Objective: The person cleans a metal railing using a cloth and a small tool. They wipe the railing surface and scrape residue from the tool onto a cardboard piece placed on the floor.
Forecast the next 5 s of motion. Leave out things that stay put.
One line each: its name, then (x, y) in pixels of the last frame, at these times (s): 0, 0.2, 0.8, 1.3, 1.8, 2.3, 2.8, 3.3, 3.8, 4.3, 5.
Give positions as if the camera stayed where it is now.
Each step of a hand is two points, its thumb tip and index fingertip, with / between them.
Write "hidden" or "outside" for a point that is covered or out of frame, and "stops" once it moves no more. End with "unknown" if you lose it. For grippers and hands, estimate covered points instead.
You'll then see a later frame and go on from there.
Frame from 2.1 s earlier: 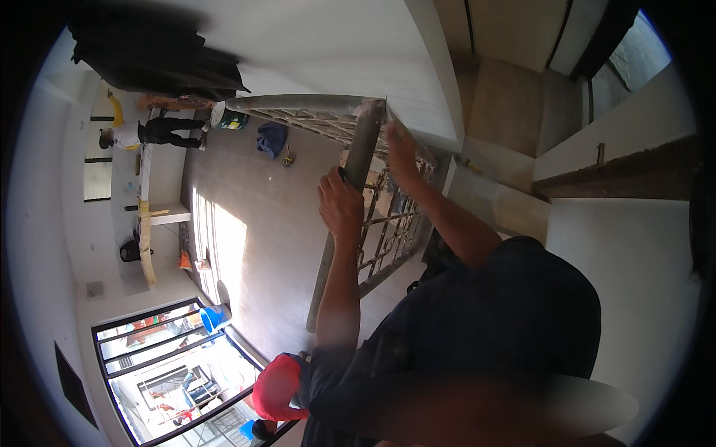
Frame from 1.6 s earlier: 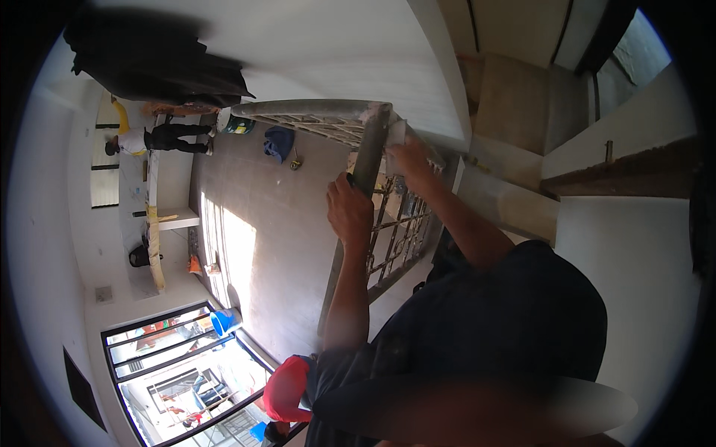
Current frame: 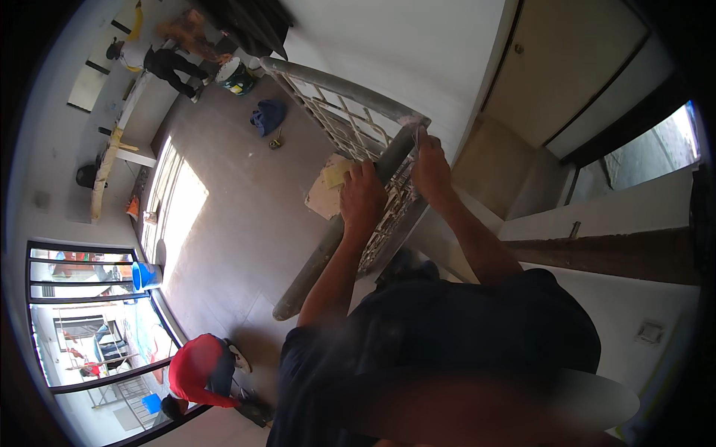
folded grey sanding cloth: (418, 139) (416, 133) (419, 147) (418, 149) (418, 139) (420, 143) (428, 142) (415, 113) (419, 115) (419, 113) (408, 136)
small black tool: hidden hidden (392, 144) (360, 175) hidden hidden hidden hidden hidden hidden hidden
left hand: (372, 180)/(369, 170) (372, 175)/(368, 165) (391, 151)/(393, 140) (359, 182)/(358, 167) (359, 183)/(358, 169) (362, 186)/(359, 173) (364, 185)/(362, 176) (368, 185)/(364, 179) (368, 183)/(364, 171) stops
right hand: (422, 159)/(421, 132) (417, 155)/(419, 126) (415, 163)/(420, 143) (411, 164)/(416, 139) (414, 149)/(414, 151) (417, 150)/(415, 149) (423, 144)/(418, 136) (444, 117)/(414, 115) (447, 124)/(423, 110) (431, 124)/(420, 105) (428, 145)/(399, 115)

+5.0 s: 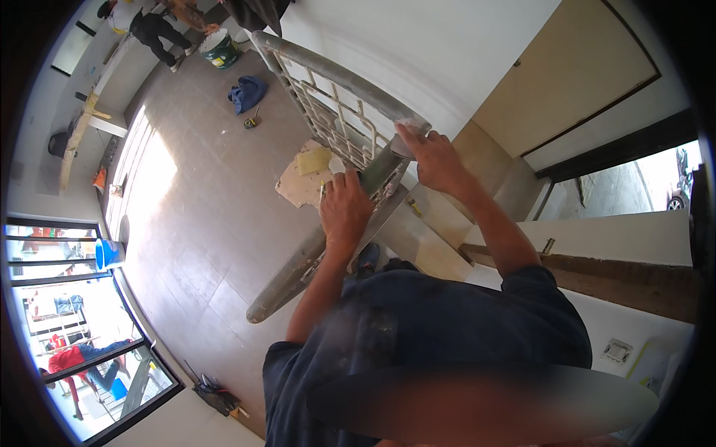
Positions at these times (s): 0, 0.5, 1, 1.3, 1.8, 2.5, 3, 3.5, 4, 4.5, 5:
folded grey sanding cloth: (405, 142) (416, 125) (400, 113) (411, 123) (436, 116) (409, 105) (397, 116) (395, 116) (397, 117) (392, 115) (390, 117)
small black tool: hidden hidden hidden hidden (366, 147) (354, 164) (341, 189) stops
left hand: (356, 188)/(353, 176) (357, 187)/(354, 181) (360, 185)/(354, 178) (361, 185)/(355, 178) (373, 147)/(370, 141) (353, 169)/(351, 164) (340, 204)/(335, 194) stops
right hand: (425, 154)/(399, 119) (431, 134)/(407, 125) (406, 123)/(417, 123) (415, 130)/(423, 125) (432, 131)/(432, 117) (410, 120)/(417, 92) (408, 120)/(412, 101) (405, 124)/(410, 101) (403, 124)/(408, 102) (399, 127)/(409, 102) (402, 119)/(403, 105)

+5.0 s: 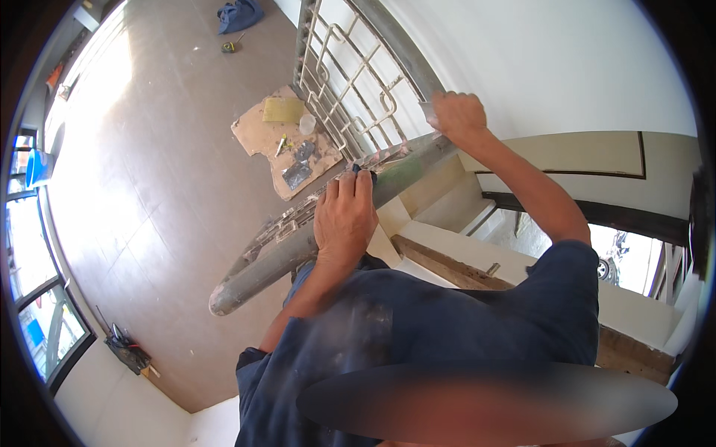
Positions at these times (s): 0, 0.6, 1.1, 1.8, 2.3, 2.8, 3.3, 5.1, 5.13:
folded grey sanding cloth: (430, 112) (452, 112) (447, 112) (461, 119) (444, 112) (433, 113) (481, 115) (417, 101) (422, 101)
right hand: (440, 119)/(451, 107) (437, 119)/(458, 109) (449, 127)/(467, 109) (451, 125)/(475, 114) (446, 121)/(465, 109) (441, 123)/(452, 104) (467, 122)/(485, 110) (433, 113)/(434, 109) (433, 114)/(433, 110)

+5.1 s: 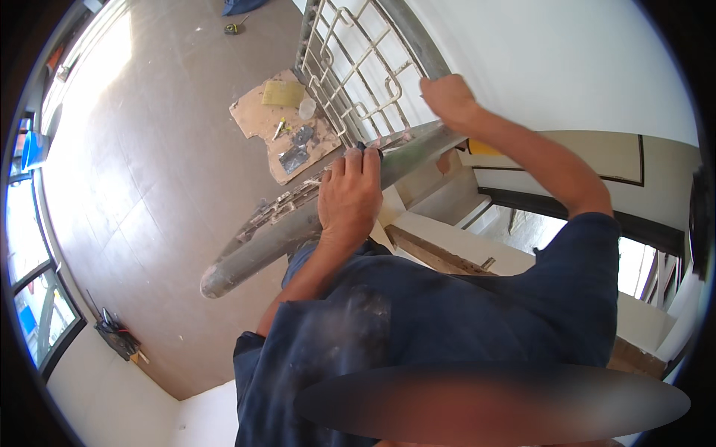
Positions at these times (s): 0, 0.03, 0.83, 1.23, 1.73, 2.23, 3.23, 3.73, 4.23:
folded grey sanding cloth: (424, 84) (429, 84) hidden hidden (443, 94) (439, 101) (471, 101) (452, 128) (450, 125)
right hand: (440, 97)/(440, 93) (440, 98)/(440, 94) (448, 100)/(449, 100) (458, 88)/(462, 84) (445, 108)/(463, 85) (450, 104)/(451, 94) (455, 108)/(479, 97) (450, 147)/(452, 109) (473, 132)/(441, 123)

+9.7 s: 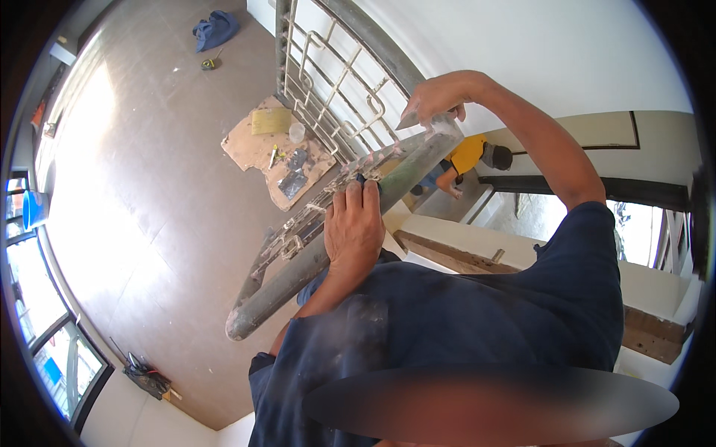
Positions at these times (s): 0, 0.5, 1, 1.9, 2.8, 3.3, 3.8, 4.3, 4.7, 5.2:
folded grey sanding cloth: (408, 121) (452, 136) (435, 130) (431, 129) (411, 130) (351, 238) (415, 229) (432, 138) (422, 172) (278, 295)
small black tool: (364, 180) hidden hidden hidden hidden (234, 324) (235, 318) (230, 319) (227, 317) (224, 316)
left hand: (371, 202)/(371, 186) (374, 208)/(375, 187) (372, 194)/(368, 184) (248, 314)/(212, 311) (249, 312)/(219, 306) (264, 316)/(244, 286) (270, 317)/(264, 284) (259, 311)/(249, 269) (257, 312)/(250, 267) (249, 299)/(242, 265)
right hand: (426, 133)/(427, 132) (451, 151)/(439, 136) (428, 145)/(425, 126) (426, 146)/(423, 118) (402, 141)/(409, 114) (356, 243)/(343, 219) (411, 243)/(433, 211) (433, 137)/(442, 134) (412, 180)/(408, 170) (276, 286)/(265, 278)

